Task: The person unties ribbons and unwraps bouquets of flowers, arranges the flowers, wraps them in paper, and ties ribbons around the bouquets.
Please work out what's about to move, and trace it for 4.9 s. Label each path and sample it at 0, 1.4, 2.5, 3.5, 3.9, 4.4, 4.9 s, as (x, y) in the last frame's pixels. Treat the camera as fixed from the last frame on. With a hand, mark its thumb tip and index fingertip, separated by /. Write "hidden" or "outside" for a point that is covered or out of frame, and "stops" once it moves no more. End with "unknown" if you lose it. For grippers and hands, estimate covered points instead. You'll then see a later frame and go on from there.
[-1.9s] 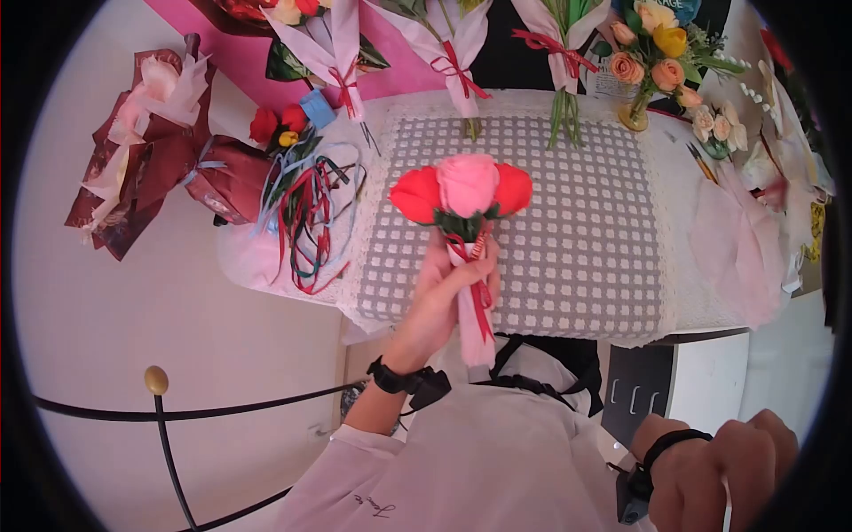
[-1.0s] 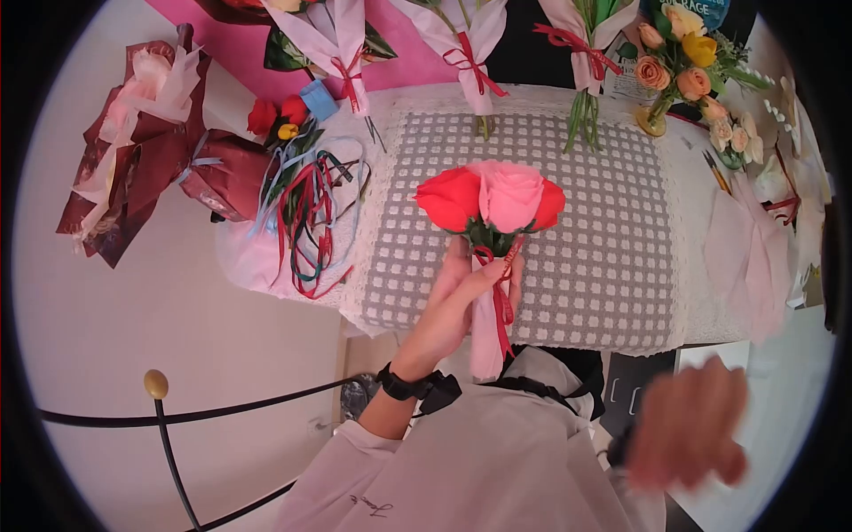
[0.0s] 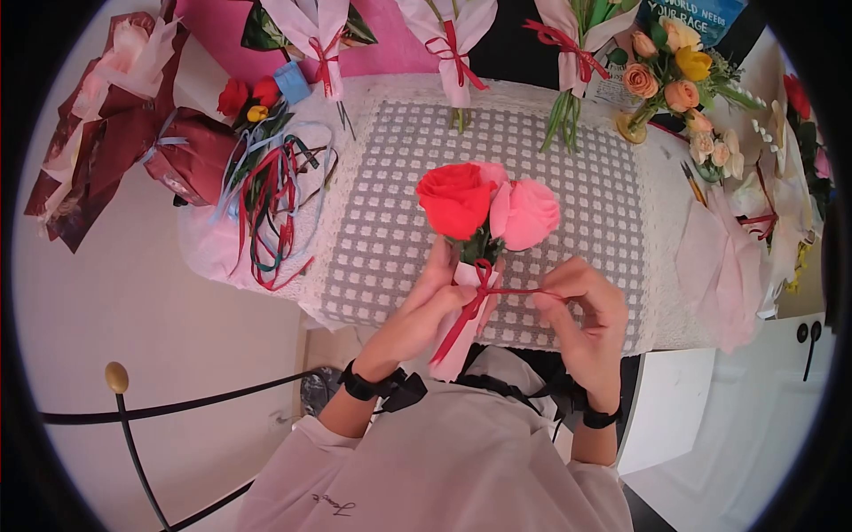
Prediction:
bunch of red and pink roses: (483, 226) (490, 228) (431, 202) (474, 226) (473, 227) (469, 223) (439, 209)
pink wrapping paper sheet: (461, 326) (460, 343) (458, 307) (445, 332) (444, 334) (441, 333) (451, 320)
red ribbon: (486, 291) (482, 327) (513, 387) (524, 303) (565, 286) (704, 242) (668, 214)
left hand: (474, 288)/(471, 217) (488, 274)/(466, 204) (447, 237)/(442, 208) (495, 279)/(469, 221) (493, 276)/(474, 224) (487, 272)/(469, 227) (462, 259)/(456, 213)
right hand: (533, 301)/(539, 300) (475, 330)/(493, 318) (506, 403)/(541, 396) (527, 310)/(539, 292) (630, 279)/(632, 273) (752, 234)/(752, 219) (589, 312)/(601, 277)

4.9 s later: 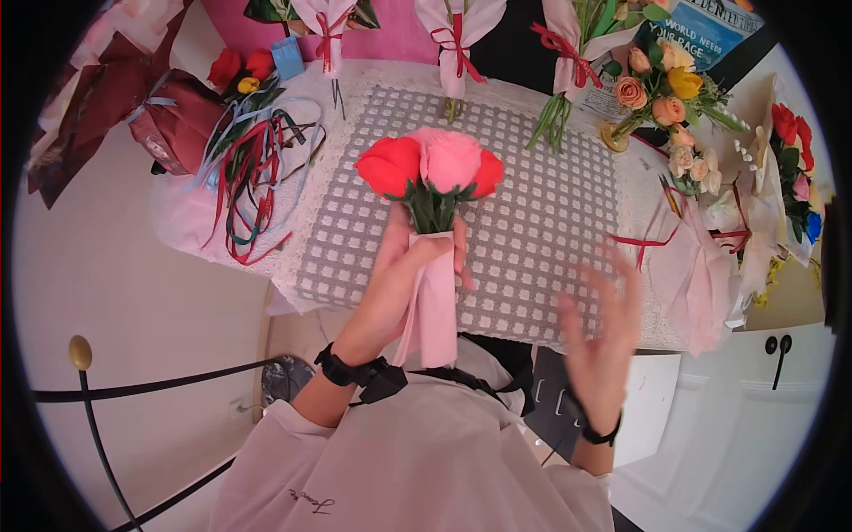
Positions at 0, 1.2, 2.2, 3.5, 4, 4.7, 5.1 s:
bunch of red and pink roses: (430, 189) (444, 184) (464, 201) (462, 215) (463, 216) (458, 213) (452, 201)
pink wrapping paper sheet: (434, 301) (514, 278) (522, 291) (523, 283) (516, 279) (513, 267) (526, 270)
left hand: (450, 238)/(445, 196) (469, 283)/(442, 208) (468, 294)/(489, 295) (433, 294)/(458, 290) (445, 282)/(456, 279) (432, 258)/(435, 233) (488, 286)/(520, 262)
right hand: (567, 302)/(582, 268) (539, 286)/(559, 253) (550, 287)/(559, 254) (600, 260)/(590, 259) (604, 253)/(592, 279) (584, 261)/(579, 265) (584, 267)/(579, 270)

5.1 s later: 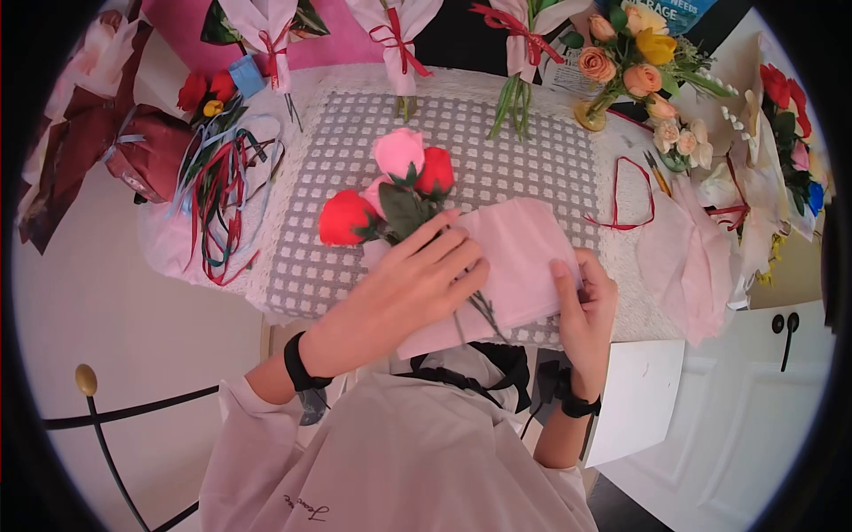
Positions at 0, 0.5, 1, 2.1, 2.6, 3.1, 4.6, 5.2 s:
bunch of red and pink roses: (399, 206) (276, 190) (299, 203) (315, 206) (309, 196) (317, 196) (333, 200) (317, 207)
pink wrapping paper sheet: (493, 270) (520, 236) (523, 228) (533, 219) (532, 221) (532, 220) (530, 211) (564, 208)
left hand: (447, 292)/(478, 264) (337, 258)/(359, 228) (337, 248)/(378, 213) (338, 260)/(362, 231) (330, 250)/(348, 224) (342, 236)/(354, 222) (332, 270)/(361, 238) (346, 270)/(378, 243)
right hand: (556, 262)/(552, 266) (607, 254)/(597, 258) (605, 255)/(596, 248) (613, 253)/(606, 249) (608, 256)/(602, 244) (610, 254)/(603, 248) (589, 257)/(597, 247) (620, 262)/(638, 245)

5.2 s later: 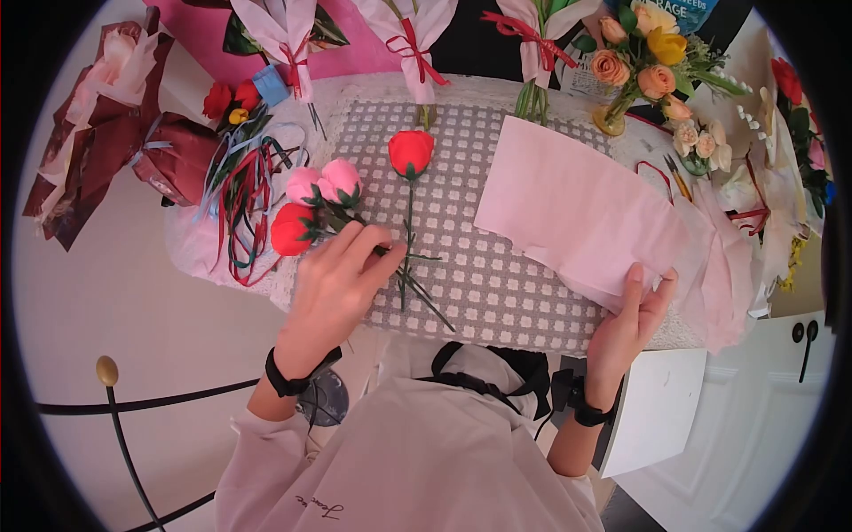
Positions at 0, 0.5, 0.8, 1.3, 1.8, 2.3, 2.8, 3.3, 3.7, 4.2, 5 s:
pink wrapping paper sheet: (582, 214) (580, 216) (582, 220) (566, 380) (515, 363) (504, 357) (550, 315) (566, 291) (565, 290) (574, 285) (567, 267)
left hand: (367, 274)/(397, 248) (349, 280)/(377, 254) (345, 281)/(372, 248) (477, 393)/(467, 286) (484, 358)/(483, 363) (481, 368)/(489, 343) (511, 392)/(494, 296) (507, 387)/(520, 321) (508, 384)/(515, 322) (485, 333)/(509, 304) (471, 240)/(478, 241)
right hand: (637, 269)/(655, 251) (640, 268)/(654, 255) (637, 264)/(651, 246) (656, 398)/(665, 384) (573, 361)/(592, 333) (552, 358)/(556, 348) (618, 303)/(620, 290) (634, 252)/(621, 237) (628, 254)/(616, 243) (636, 262)/(622, 249) (617, 322)/(621, 286)

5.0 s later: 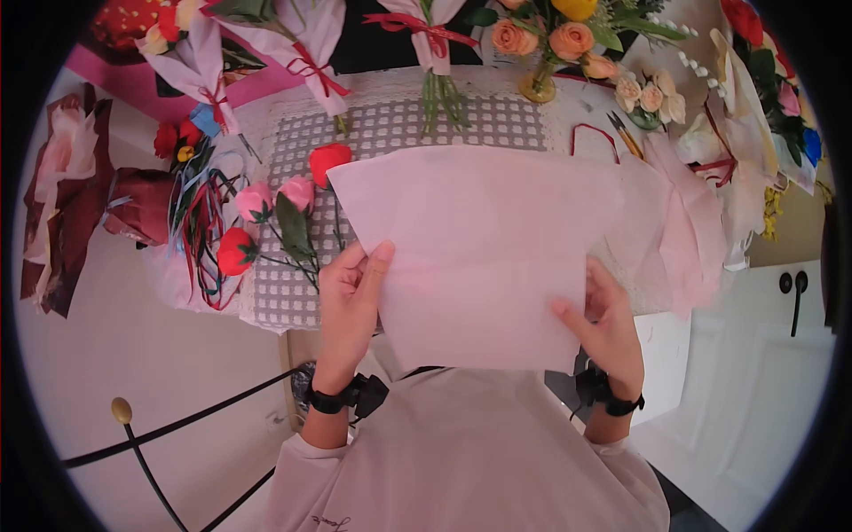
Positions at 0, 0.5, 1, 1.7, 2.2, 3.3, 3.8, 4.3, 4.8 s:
pink wrapping paper sheet: (486, 255) (483, 264) (470, 305) (461, 296) (455, 295) (460, 299) stops
left hand: (384, 245)/(396, 241) (405, 269)/(407, 251) (389, 257)/(396, 238) (374, 238)/(396, 225) (372, 236)/(390, 226) (366, 247)/(382, 230) (367, 266)/(380, 237) (415, 283)/(451, 238) (434, 297)/(450, 242)
right hand: (550, 303)/(554, 265) (563, 247)/(553, 241) (557, 269)/(550, 247) (556, 280)/(541, 254) (543, 286)/(523, 262) (560, 275)/(547, 248) (562, 281)/(549, 245) (567, 283)/(549, 245) (542, 303)/(531, 254)

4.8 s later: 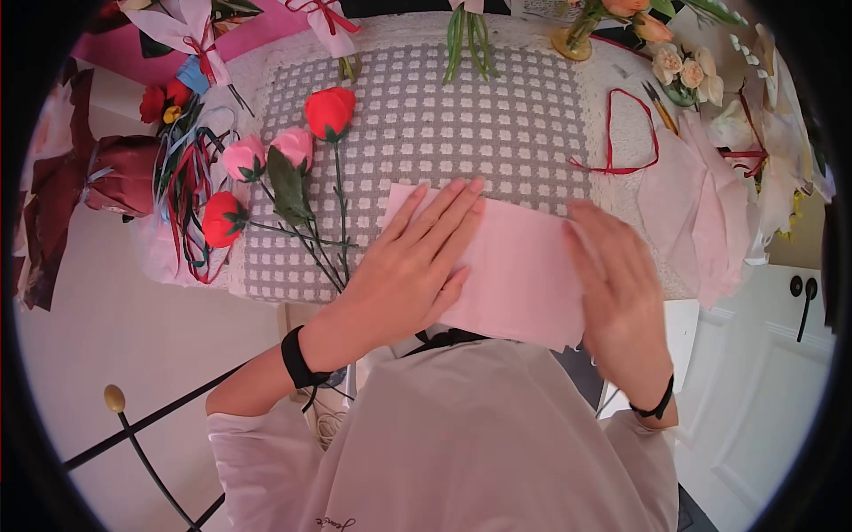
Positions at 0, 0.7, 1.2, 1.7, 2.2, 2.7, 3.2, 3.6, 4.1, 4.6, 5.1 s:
left hand: (456, 269)/(478, 205) (454, 270)/(483, 205) (450, 275)/(486, 210) (451, 274)/(482, 207) (446, 275)/(482, 204) (476, 277)/(506, 206) (483, 274)/(498, 206) (483, 269)/(481, 195) (488, 269)/(488, 190) (481, 267)/(500, 199) (544, 218)/(541, 201)
right hand: (581, 283)/(576, 226) (453, 310)/(507, 211) (496, 311)/(566, 227) (429, 324)/(500, 216) (475, 306)/(544, 223) (500, 302)/(569, 226) (453, 311)/(514, 218) (491, 309)/(554, 228) (510, 309)/(575, 231) (525, 313)/(589, 236) (529, 313)/(592, 240)

